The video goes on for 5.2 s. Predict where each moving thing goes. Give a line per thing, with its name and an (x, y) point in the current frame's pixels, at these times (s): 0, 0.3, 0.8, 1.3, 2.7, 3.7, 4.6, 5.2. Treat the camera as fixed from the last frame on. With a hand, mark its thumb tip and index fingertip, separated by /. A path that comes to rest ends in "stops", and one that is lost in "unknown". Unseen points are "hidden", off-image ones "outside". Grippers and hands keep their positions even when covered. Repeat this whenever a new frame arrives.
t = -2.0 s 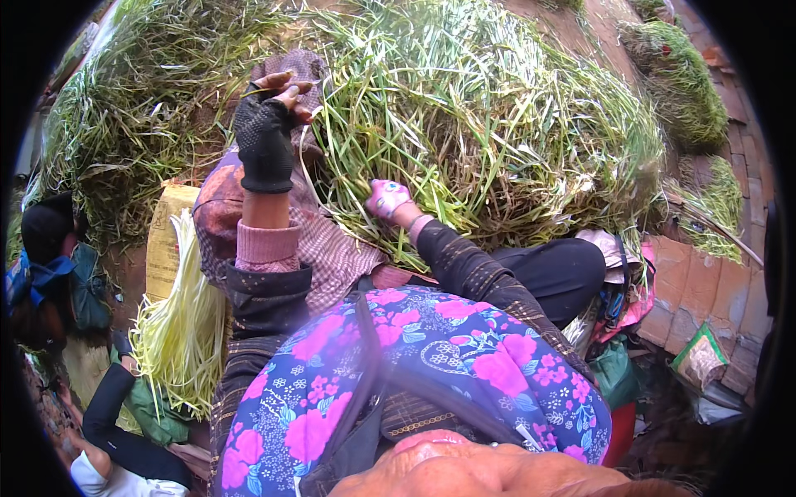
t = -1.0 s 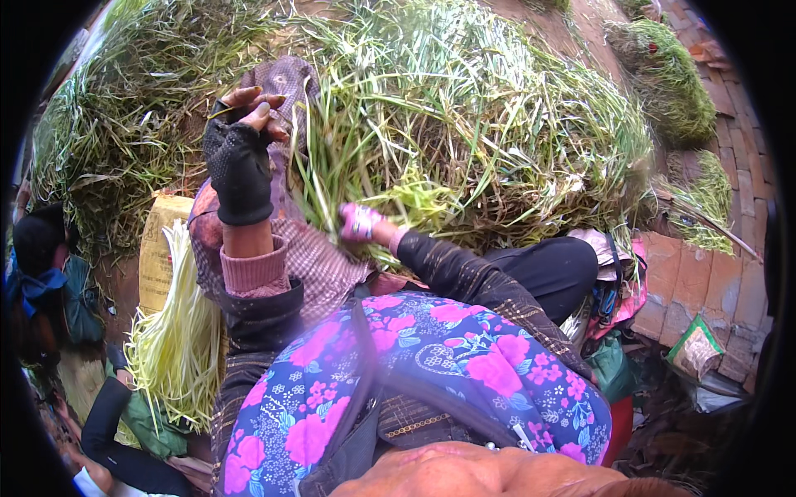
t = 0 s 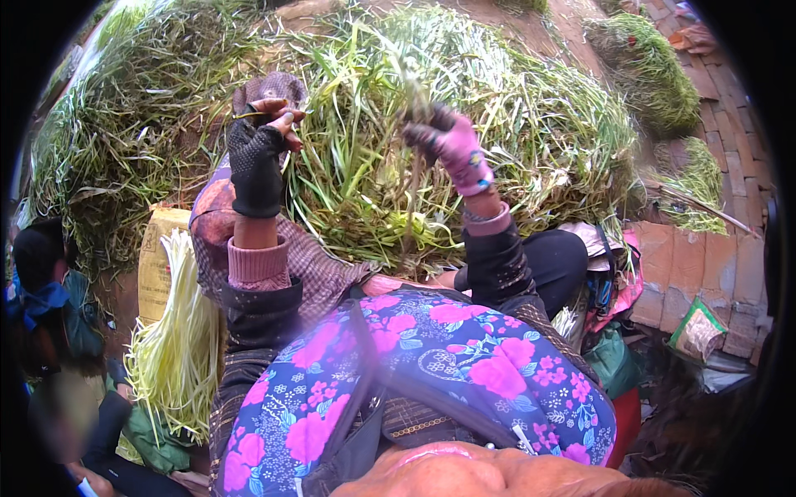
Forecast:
leafy green stalk: (414, 109) (386, 161) (366, 171) (389, 163) (376, 166) (370, 166) (369, 179) (471, 131)
left hand: (283, 116)/(282, 104) (296, 116)/(304, 123) (351, 157)/(345, 154) (358, 173)/(350, 164) (370, 164)/(364, 168) (366, 169)/(360, 168) (360, 164)/(349, 163) (355, 192)/(356, 181)
right hand: (404, 135)/(402, 126) (382, 181)/(383, 176) (368, 208)/(370, 194) (382, 180)/(387, 175) (375, 175)/(380, 172) (370, 180)/(377, 176) (407, 222)/(409, 215) (489, 135)/(480, 132)

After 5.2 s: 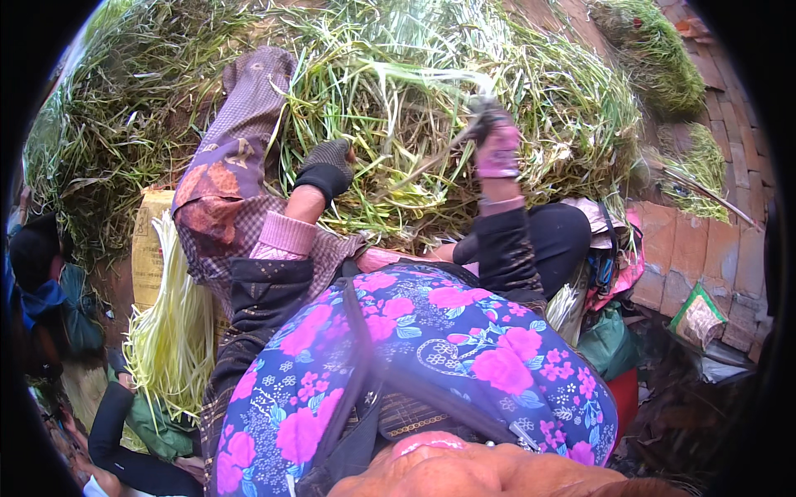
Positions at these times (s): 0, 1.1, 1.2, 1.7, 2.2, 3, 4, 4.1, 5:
bunch of pale peeled stalks: hidden hidden hidden hidden hidden (245, 106) (262, 105) (263, 102) (332, 99)
leafy green stalk: (470, 99) (329, 129) (332, 122) (260, 117) (262, 86) hidden hidden hidden hidden
leafy green stalk: hidden hidden hidden hidden hidden (323, 120) (390, 116) (395, 113) (369, 128)
left hand: (349, 164)/(350, 151) (319, 103)/(323, 115) (330, 107)/(333, 117) (160, 111)/(175, 104) (223, 77)/(239, 70) (263, 90)/(268, 74) (292, 101)/(295, 92) (299, 105)/(301, 95) (369, 136)/(360, 125)
right hand: (489, 103)/(479, 100) (341, 156)/(342, 135) (342, 152)/(348, 121) (407, 159)/(403, 162) (344, 168)/(351, 124) (338, 165)/(342, 160) (405, 152)/(405, 144) (404, 152)/(403, 141) (368, 131)/(375, 126)

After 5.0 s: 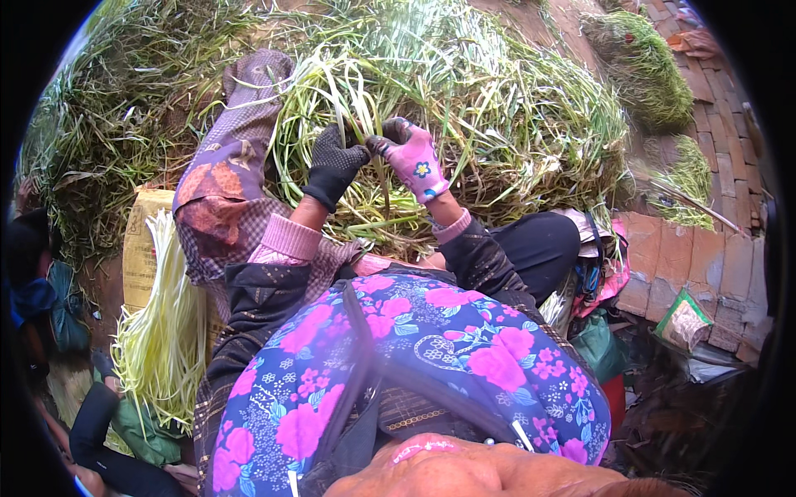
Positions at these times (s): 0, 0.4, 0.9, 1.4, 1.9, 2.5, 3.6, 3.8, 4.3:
bunch of pale peeled stalks: (336, 106) (327, 109) (303, 104) (339, 111) (331, 111) (340, 114) (218, 109) (241, 101) (296, 93)
leafy green stalk: (371, 137) (363, 142) (351, 151) (372, 142) (398, 151) (359, 150) (325, 128) (315, 136) hidden
left hand: (370, 144)/(362, 133) (364, 143)/(353, 123) (342, 138)/(333, 112) (365, 143)/(374, 125) (364, 136)/(352, 130) (360, 146)/(350, 137) (230, 103)/(234, 106) (259, 100)/(264, 100) (319, 109)/(324, 116)
right hand: (370, 139)/(376, 135) (376, 139)/(380, 140) (398, 249)/(402, 241) (383, 172)/(368, 175) (389, 162)/(389, 161) (372, 185)/(378, 184) (514, 147)/(522, 143) (474, 132)/(493, 106) (416, 125)/(408, 127)

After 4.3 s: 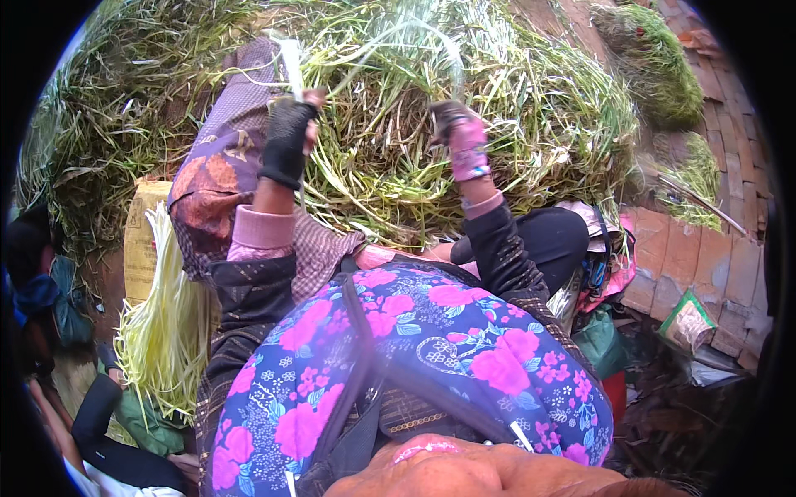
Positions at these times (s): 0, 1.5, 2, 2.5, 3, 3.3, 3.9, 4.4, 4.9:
bunch of pale peeled stalks: (295, 81) (323, 107) (319, 106) (336, 106) (265, 85) (193, 102) (283, 88) (198, 95) (231, 98)
leafy green stalk: (455, 81) (373, 147) (369, 139) (372, 142) (332, 146) (346, 143) (357, 81) hidden hidden
left hand: (319, 97)/(325, 104) (348, 122)/(346, 114) (363, 129)/(342, 110) (365, 140)/(360, 118) (303, 102)/(290, 76) (218, 92)/(210, 75) (316, 96)/(324, 93) (211, 85)/(229, 90) (236, 88)/(251, 95)
right hand: (422, 113)/(413, 115) (379, 169)/(376, 161) (378, 149)/(381, 150) (379, 156)/(370, 155) (373, 204)/(377, 202) (465, 219)/(467, 209) (378, 139)/(371, 149) (355, 194)/(359, 188) (391, 147)/(389, 142)

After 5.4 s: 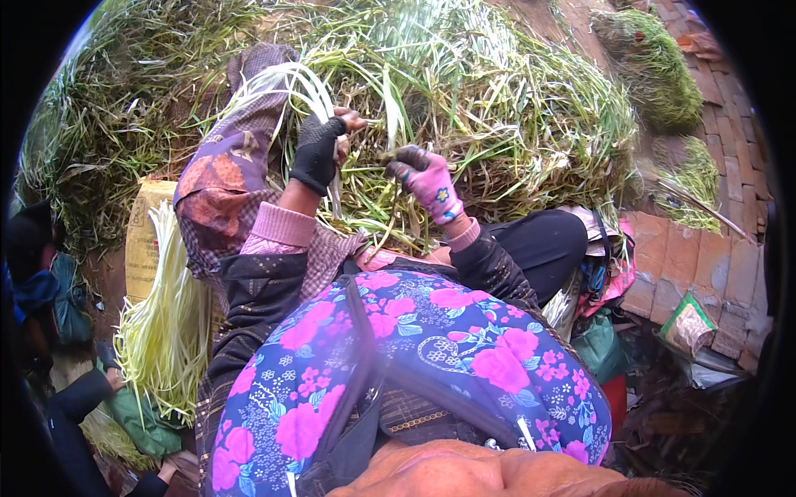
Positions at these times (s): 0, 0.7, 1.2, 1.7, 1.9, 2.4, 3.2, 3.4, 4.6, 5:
bunch of pale peeled stalks: (318, 104) (302, 96) (240, 92) (276, 92) (284, 95) (326, 94) (262, 94) (321, 102) (326, 103) (282, 94)
leafy green stalk: (393, 137) (350, 145) (342, 129) (349, 131) (358, 129) hidden hidden hidden hidden hidden
leafy green stalk: hidden hidden hidden hidden hidden hidden (400, 140) (386, 144) (367, 133) (344, 134)
left hand: (346, 116)/(350, 114) (341, 121)/(329, 103) (278, 103)/(272, 84) (311, 106)/(304, 91) (322, 102)/(320, 95) (342, 108)/(351, 121) (279, 96)/(287, 101) (350, 117)/(349, 116) (360, 133)/(352, 122) (314, 115)/(307, 92)
right hand: (392, 166)/(389, 159) (381, 203)/(392, 195) (407, 162)/(404, 166) (410, 151)/(415, 124) (363, 170)/(362, 177) (419, 123)/(411, 122) (392, 160)/(401, 156) (379, 168)/(387, 162) (365, 144)/(362, 147) (366, 177)/(364, 176)

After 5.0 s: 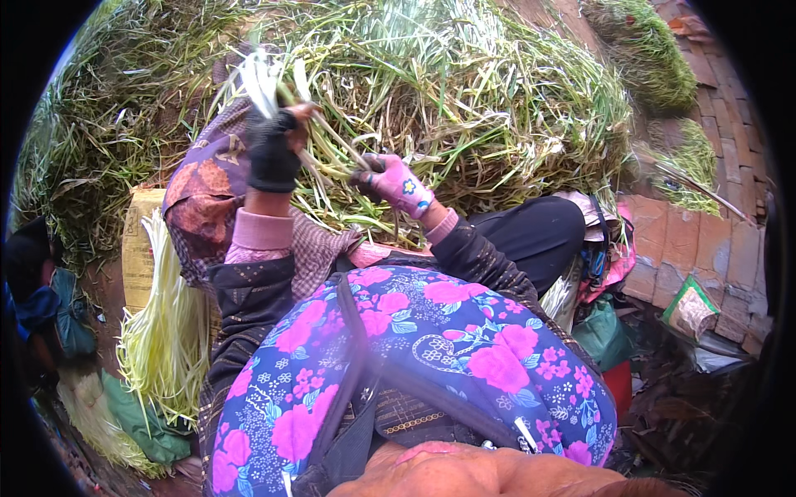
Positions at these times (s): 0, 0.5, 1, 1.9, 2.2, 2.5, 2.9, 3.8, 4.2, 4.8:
bunch of pale peeled stalks: (264, 94) (197, 116) (230, 101) (231, 117) (240, 105) (244, 100) (248, 96) (304, 94) (321, 105) (314, 100)
leafy green stalk: (330, 130) (349, 74) (319, 106) hidden hidden hidden hidden hidden hidden hidden
leafy green stalk: hidden hidden hidden hidden hidden (344, 123) (353, 139) (366, 137) (348, 147) (344, 139)
left hand: (297, 113)/(289, 90) (191, 105)/(189, 100) (264, 99)/(259, 85) (222, 93)/(234, 89) (241, 90)/(256, 88) (253, 90)/(270, 88) (262, 92)/(279, 88) (335, 112)/(336, 113) (349, 137)/(339, 129) (348, 129)/(339, 119)
right hand: (355, 172)/(353, 172) (534, 132)/(538, 132) (376, 151)/(368, 160) (360, 171)/(358, 157) (381, 135)/(385, 125) (350, 126)/(365, 131) (365, 140)/(367, 142) (364, 171)/(368, 166) (353, 187)/(349, 174) (341, 191)/(340, 184)

